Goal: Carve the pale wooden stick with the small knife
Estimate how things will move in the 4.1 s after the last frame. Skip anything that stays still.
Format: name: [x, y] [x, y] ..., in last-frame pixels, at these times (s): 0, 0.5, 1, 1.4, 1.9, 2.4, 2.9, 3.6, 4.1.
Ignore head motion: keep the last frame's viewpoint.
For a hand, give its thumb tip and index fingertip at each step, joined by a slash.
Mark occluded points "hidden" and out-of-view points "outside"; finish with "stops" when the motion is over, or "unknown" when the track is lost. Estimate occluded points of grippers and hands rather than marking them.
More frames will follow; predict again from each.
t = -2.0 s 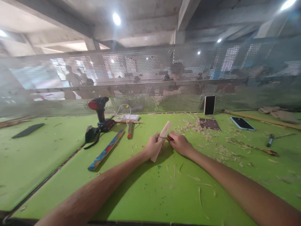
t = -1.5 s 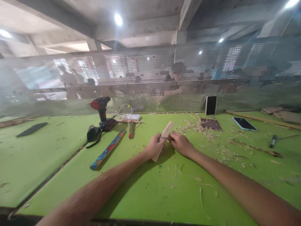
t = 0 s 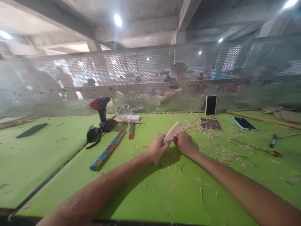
small carving knife: [173, 140] [173, 139] [174, 139] [174, 140] [175, 140] [175, 139] [183, 130] [173, 141] [172, 140]
left hand: [171, 142]/[169, 142] [170, 141]/[168, 142] [170, 142]/[168, 142] [170, 144]/[167, 144] [170, 148]/[169, 145] [169, 150]/[168, 146] [171, 153]/[171, 148] [171, 151]/[169, 145] [171, 150]/[169, 144]
right hand: [173, 136]/[173, 142] [173, 133]/[173, 141] [174, 134]/[173, 141] [175, 135]/[175, 142] [176, 132]/[177, 140] [177, 132]/[177, 141] [185, 130]/[182, 133] [177, 138]/[176, 143] [175, 139]/[175, 144]

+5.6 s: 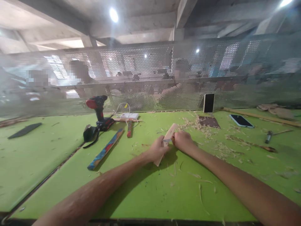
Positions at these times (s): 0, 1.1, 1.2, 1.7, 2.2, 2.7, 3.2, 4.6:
small carving knife: [172, 139] [173, 138] [173, 137] [180, 131] [173, 137] [180, 130] [172, 136] [175, 134]
right hand: [174, 137]/[175, 142] [176, 136]/[177, 140] [176, 136]/[177, 140] [181, 132]/[181, 137] [176, 138]/[175, 142] [181, 133]/[180, 137] [173, 137]/[170, 138] [180, 134]/[178, 138]

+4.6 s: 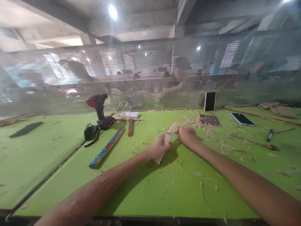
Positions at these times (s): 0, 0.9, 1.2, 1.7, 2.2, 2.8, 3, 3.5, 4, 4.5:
small carving knife: [175, 132] [174, 135] [175, 134] [176, 132] [178, 130] [185, 124] [181, 126] [181, 125] [171, 135] [172, 135]
right hand: [181, 133]/[179, 136] [179, 135]/[177, 138] [180, 134]/[178, 137] [179, 133]/[178, 135] [181, 132]/[180, 134] [185, 127]/[184, 131] [182, 128]/[181, 132] [180, 127]/[178, 130] [174, 134]/[173, 139] [177, 133]/[175, 138]

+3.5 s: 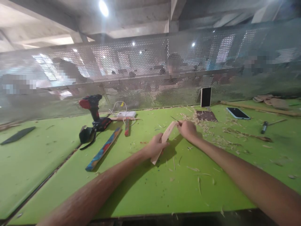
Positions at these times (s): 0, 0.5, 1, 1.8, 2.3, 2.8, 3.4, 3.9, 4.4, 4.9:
small carving knife: [178, 122] [169, 132] [170, 132] [172, 131] [178, 127] [170, 132] [173, 130] [174, 129] [175, 128] [177, 127]
right hand: [178, 124]/[175, 127] [171, 131]/[171, 136] [175, 130]/[173, 135] [176, 130]/[174, 135] [184, 126]/[182, 131] [175, 132]/[173, 137] [178, 129]/[176, 133] [178, 128]/[176, 131] [182, 127]/[181, 131] [183, 127]/[182, 130]

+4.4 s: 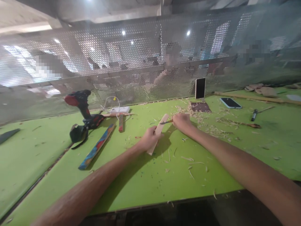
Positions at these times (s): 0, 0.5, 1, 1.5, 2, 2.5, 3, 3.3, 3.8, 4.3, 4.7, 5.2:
pale wooden stick: [158, 132] [158, 133] [159, 132] [159, 134] [157, 133] [158, 133] [158, 133] [158, 134] [159, 133] [162, 137] [159, 134] [159, 133]
small carving knife: [171, 121] [172, 119] [173, 119] [179, 113] [174, 116] [169, 123] [172, 120] [174, 120] [174, 119] [186, 112] [177, 113] [172, 120]
left hand: [163, 135]/[162, 133] [163, 135]/[162, 131] [163, 135]/[162, 131] [164, 137]/[163, 134] [163, 134]/[163, 134] [163, 134]/[163, 135] [164, 135]/[163, 137] [164, 136]/[163, 137] [165, 138]/[164, 137] [166, 142]/[165, 138] [165, 139]/[165, 136] [165, 138]/[163, 135]
right hand: [178, 120]/[176, 124] [179, 119]/[178, 122] [179, 117]/[178, 120] [185, 114]/[186, 118] [177, 116]/[177, 120] [171, 124]/[171, 125] [178, 119]/[176, 123] [179, 118]/[177, 122] [179, 118]/[178, 122] [188, 114]/[191, 116] [178, 114]/[178, 119] [178, 120]/[177, 125]

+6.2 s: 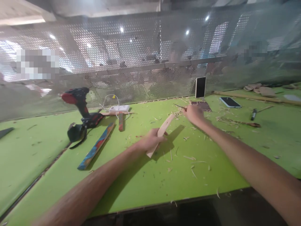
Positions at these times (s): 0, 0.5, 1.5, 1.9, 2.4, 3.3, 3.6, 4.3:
small carving knife: [184, 109] [170, 119] [182, 110] [169, 122] [173, 119] [179, 111] [170, 120] [173, 119]
right hand: [186, 109]/[187, 112] [175, 120]/[175, 123] [182, 111]/[184, 114] [174, 122]/[172, 127] [178, 118]/[176, 122] [179, 112]/[179, 117] [172, 120]/[172, 125] [172, 119]/[173, 121]

